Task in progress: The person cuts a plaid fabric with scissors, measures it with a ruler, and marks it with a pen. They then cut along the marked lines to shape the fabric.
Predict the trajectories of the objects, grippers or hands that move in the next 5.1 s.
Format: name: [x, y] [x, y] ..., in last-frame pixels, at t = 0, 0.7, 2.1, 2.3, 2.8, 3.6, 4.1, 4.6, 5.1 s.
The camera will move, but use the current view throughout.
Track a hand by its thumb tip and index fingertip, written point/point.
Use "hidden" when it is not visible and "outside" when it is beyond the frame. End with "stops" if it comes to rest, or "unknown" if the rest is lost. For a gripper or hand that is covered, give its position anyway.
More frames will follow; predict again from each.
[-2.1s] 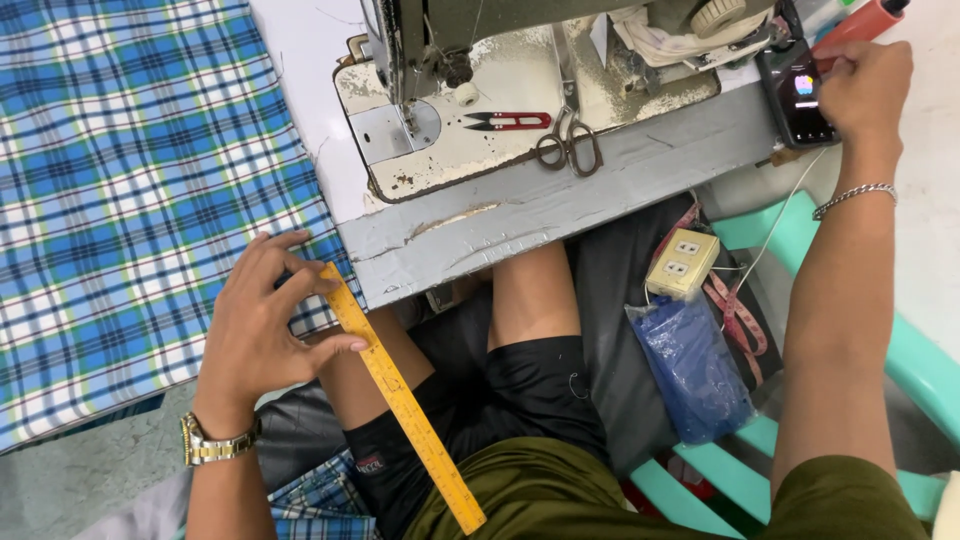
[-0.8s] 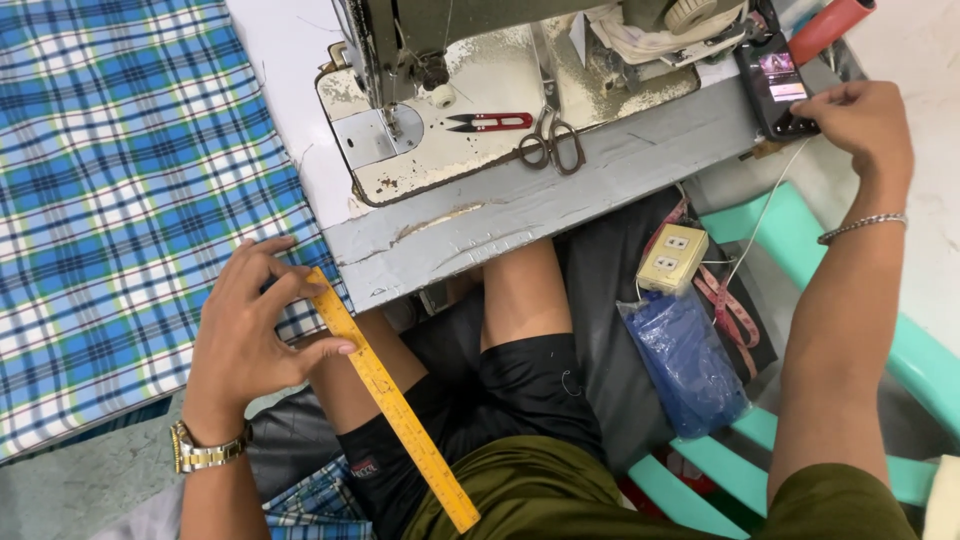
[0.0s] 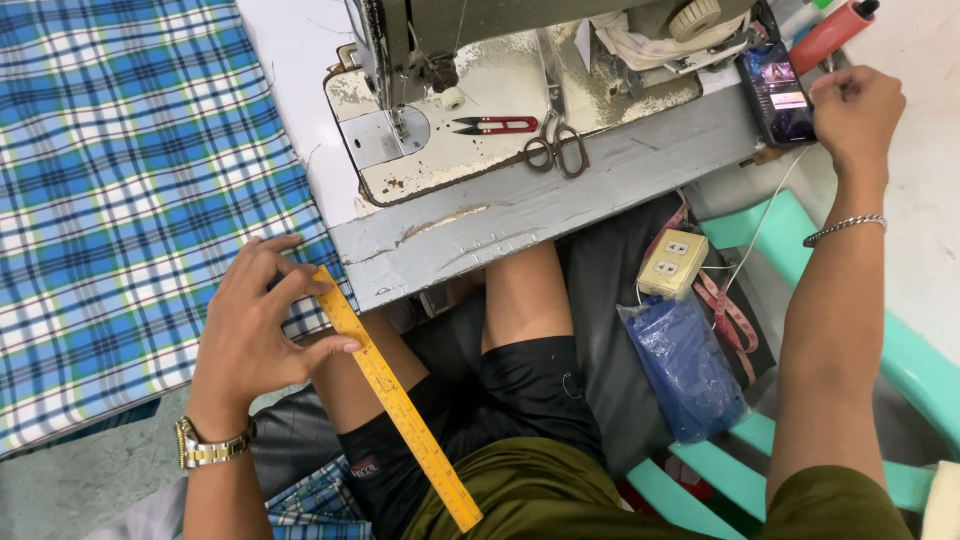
yellow ruler: [396, 397] [384, 400] [354, 370] [349, 365] [325, 292] [289, 270] [283, 255] [282, 253] [288, 246]
orange tailor's chalk: hidden hidden [437, 419] [444, 437] [414, 376] [390, 365] [381, 355] [380, 352] [386, 372]
left hand: [362, 350]/[325, 290] [348, 350]/[315, 290] [316, 347]/[293, 276] [314, 345]/[294, 275] [351, 326]/[296, 271] [317, 336]/[285, 263] [321, 334]/[287, 257] [325, 328]/[286, 252] [339, 314]/[299, 249]
right hand: [827, 94]/[812, 87] [765, 112]/[758, 109] [398, 432]/[430, 444] [402, 449]/[435, 462] [375, 381]/[411, 405] [350, 368]/[394, 385] [343, 357]/[387, 374] [342, 353]/[385, 371] [343, 367]/[357, 395]

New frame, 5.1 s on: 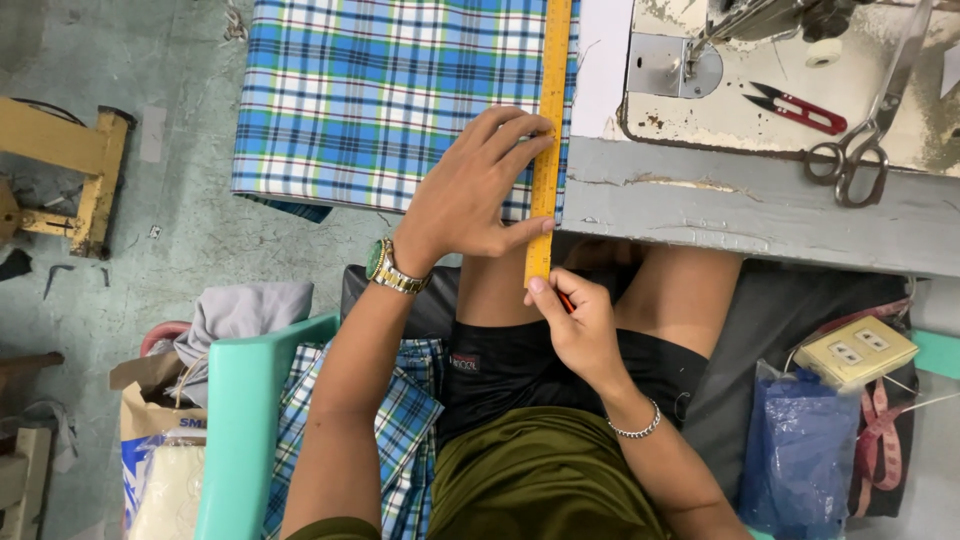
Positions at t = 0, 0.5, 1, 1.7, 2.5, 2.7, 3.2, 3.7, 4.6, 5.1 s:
yellow ruler: [549, 138] [539, 134] [539, 132] [536, 132] [529, 141] [520, 140] [512, 139] [509, 138] [535, 153] [767, 268]
orange tailor's chalk: [566, 300] [563, 296] [564, 291] [580, 298] [601, 49] outside outside outside [582, 282] [722, 268]
left hand: [559, 225]/[551, 146] [556, 223]/[548, 143] [556, 219]/[547, 136] [555, 218]/[547, 137] [561, 218]/[553, 126] [561, 220]/[551, 126] [563, 223]/[546, 136] [562, 222]/[545, 141] [541, 208]/[547, 145] [545, 202]/[553, 158]
right hand: [532, 275]/[526, 305] [532, 272]/[524, 303] [534, 268]/[527, 299] [549, 274]/[539, 300] [593, 72]/[586, 47] outside outside outside [543, 265]/[548, 278] [749, 353]/[733, 349]

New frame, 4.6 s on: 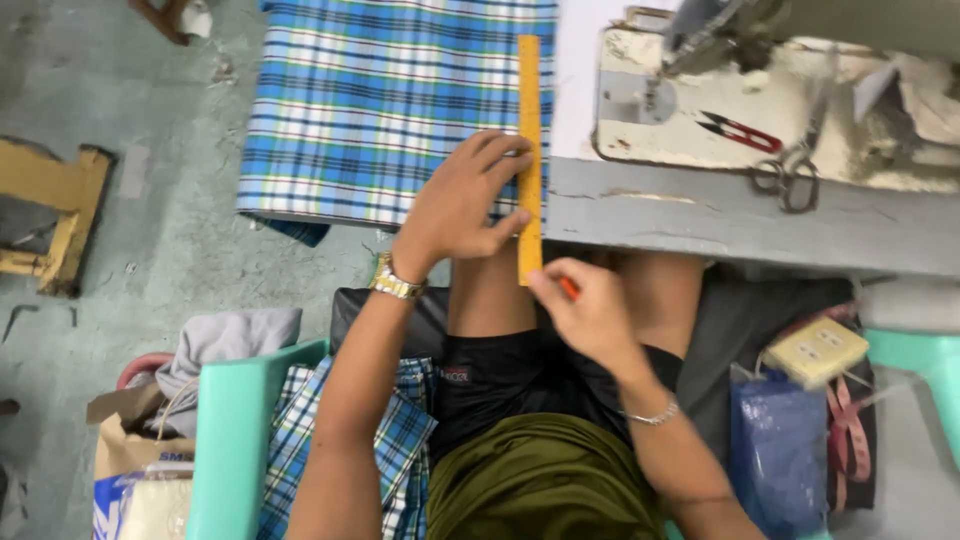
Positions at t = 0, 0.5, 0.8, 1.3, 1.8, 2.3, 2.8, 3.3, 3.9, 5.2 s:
yellow ruler: [530, 160] [698, 245] [902, 234] [910, 171] [812, 211] stops
orange tailor's chalk: [570, 287] [693, 269] [767, 259] [891, 241] [910, 208] hidden hidden hidden hidden hidden
large metal scissors: [799, 147] [799, 147] [799, 147] [799, 147] [812, 138] [818, 148] [637, 333] [558, 349] [527, 340] [507, 326]
large blue plaid fabric: [402, 78] [402, 78] [402, 78] [402, 78] [402, 78] [402, 78] [402, 78] [402, 78] [408, 27] [392, 44]
left hand: [530, 220]/[532, 166] [535, 212]/[540, 175] [536, 216]/[538, 182] [536, 215]/[542, 183] [546, 210]/[542, 174] [548, 221]/[541, 173] [535, 218]/[537, 173] [518, 218]/[544, 193] [532, 216]/[542, 218] [545, 201]/[533, 208]
right hand: [534, 273]/[538, 286] [724, 347]/[710, 345] [855, 334]/[840, 339] [867, 239]/[901, 224] [786, 168]/[824, 156] [794, 169]/[826, 151] [606, 396]/[612, 341] [526, 413]/[535, 376] [518, 396]/[509, 368] [495, 374]/[487, 347]

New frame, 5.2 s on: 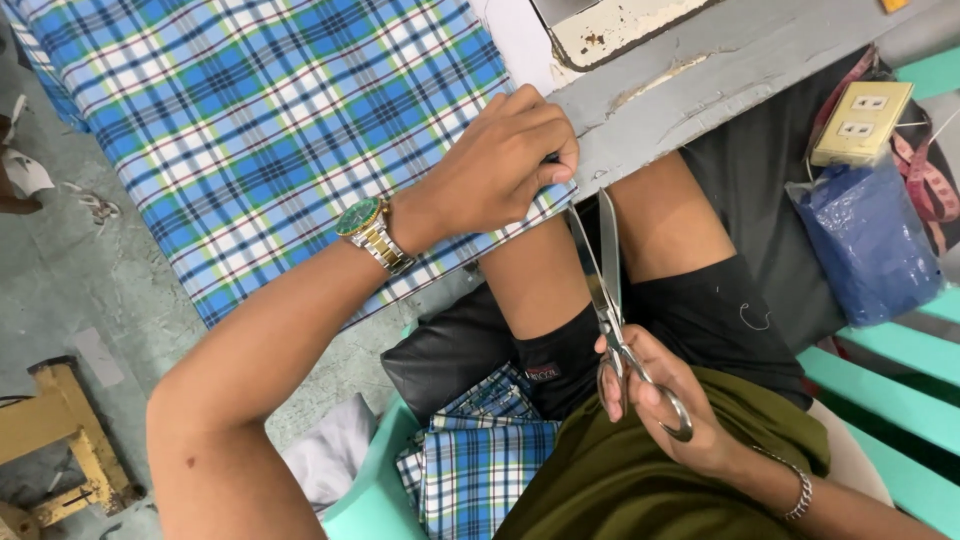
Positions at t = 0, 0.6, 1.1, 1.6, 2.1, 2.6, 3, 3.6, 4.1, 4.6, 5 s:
large metal scissors: [612, 322] [591, 309] [579, 303] [573, 302] [575, 301] [570, 301] [568, 303] [567, 296] [566, 300] [603, 287] [660, 250]
large blue plaid fabric: [285, 98] [290, 103] [292, 106] [291, 112] [287, 115] [282, 124] [280, 123] [286, 115] [283, 121] [286, 107] [298, 64]
right hand: [641, 385]/[593, 347] [601, 369]/[576, 333] [589, 361]/[561, 332] [577, 362]/[556, 326] [579, 355]/[558, 325] [569, 356]/[557, 323] [565, 360]/[554, 330] [554, 353]/[553, 329] [539, 346]/[552, 341] [582, 339]/[584, 331] [677, 298]/[639, 299]

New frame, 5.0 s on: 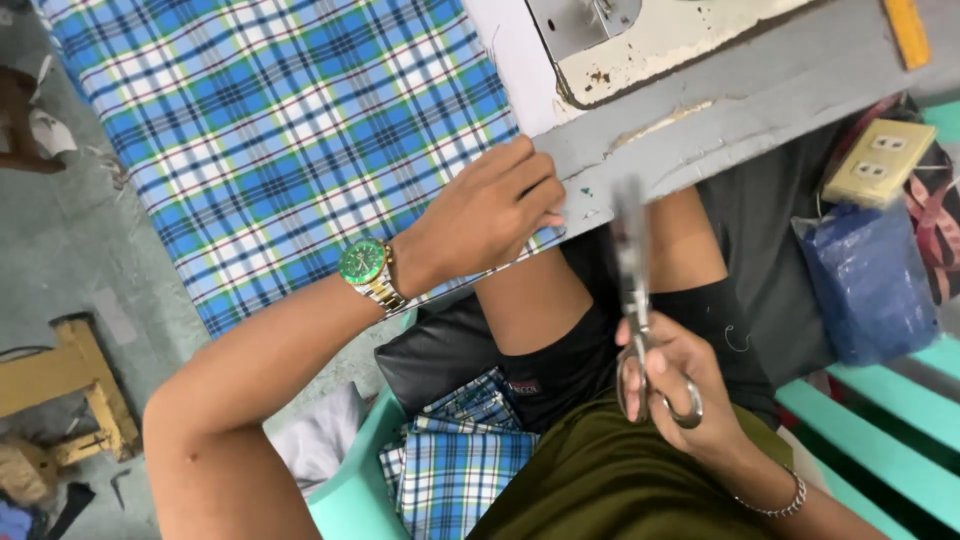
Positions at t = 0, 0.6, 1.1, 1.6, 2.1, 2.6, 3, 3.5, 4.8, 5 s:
large metal scissors: [636, 305] [700, 262] [700, 282] [692, 298] [639, 254] [607, 248] [588, 245] [571, 239] [557, 230] [560, 231]
large blue plaid fabric: [297, 112] [321, 128] [363, 151] [363, 158] [353, 175] [359, 197] [343, 178] [335, 178] [323, 174] [324, 180]
left hand: [572, 216]/[543, 207] [550, 255]/[546, 218] [552, 240]/[548, 232] [553, 240]/[553, 232] [522, 227]/[522, 231] [538, 251]/[541, 253] [486, 227]/[500, 233] [447, 228]/[468, 245] [423, 211]/[446, 223] [438, 215]/[448, 235]
right hand: [646, 353]/[615, 343] [718, 313]/[677, 299] [722, 345]/[692, 311] [695, 370]/[676, 329] [655, 322]/[634, 286] [622, 302]/[606, 284] [583, 307]/[591, 271] [552, 316]/[580, 260] [543, 300]/[570, 255] [544, 302]/[571, 261]

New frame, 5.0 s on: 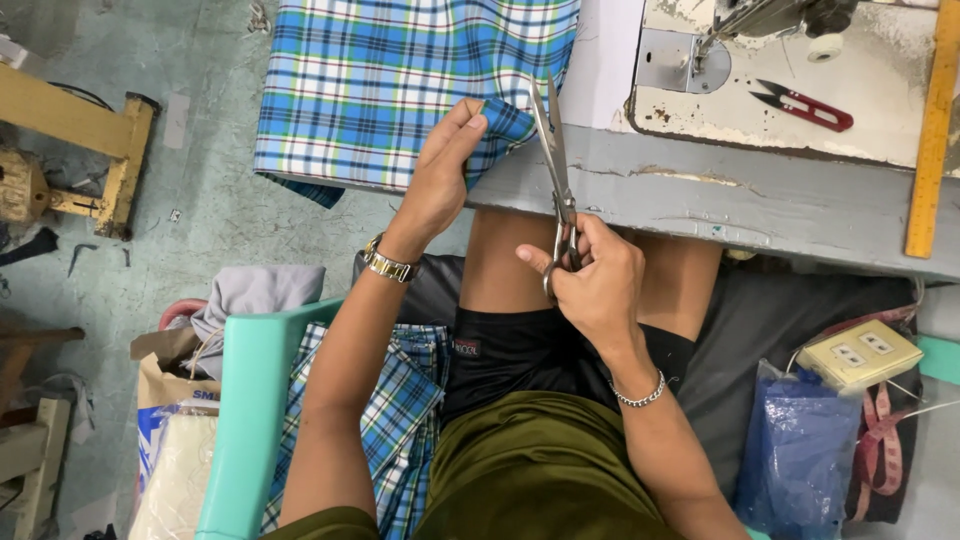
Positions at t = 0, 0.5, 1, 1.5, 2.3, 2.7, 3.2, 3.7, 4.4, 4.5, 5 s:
large metal scissors: [564, 202] [563, 203] [562, 197] [594, 199] [629, 189] [615, 179] [596, 209] [602, 278] [570, 321] [567, 322] [554, 331]
large blue plaid fabric: [420, 45] [421, 43] [419, 47] [422, 44] [431, 47] [432, 46] [433, 80] [449, 134] [437, 174] stops
left hand: [483, 118]/[480, 140] [485, 118]/[481, 146] [481, 117]/[475, 144] [483, 119]/[476, 146] [539, 186]/[552, 194] [547, 198]/[539, 203] [543, 256]/[528, 258] [580, 183]/[575, 169] [547, 114]/[566, 63] [542, 109]/[588, 82] [564, 116]/[582, 99]
right hand: [518, 249]/[558, 235] [516, 253]/[557, 243] [516, 242]/[569, 250] [542, 241]/[574, 254] [576, 227]/[591, 217] [554, 200]/[568, 204] [538, 238]/[551, 238] [553, 301]/[566, 299] [545, 349]/[554, 345] [543, 349]/[552, 346] [538, 352]/[544, 349]

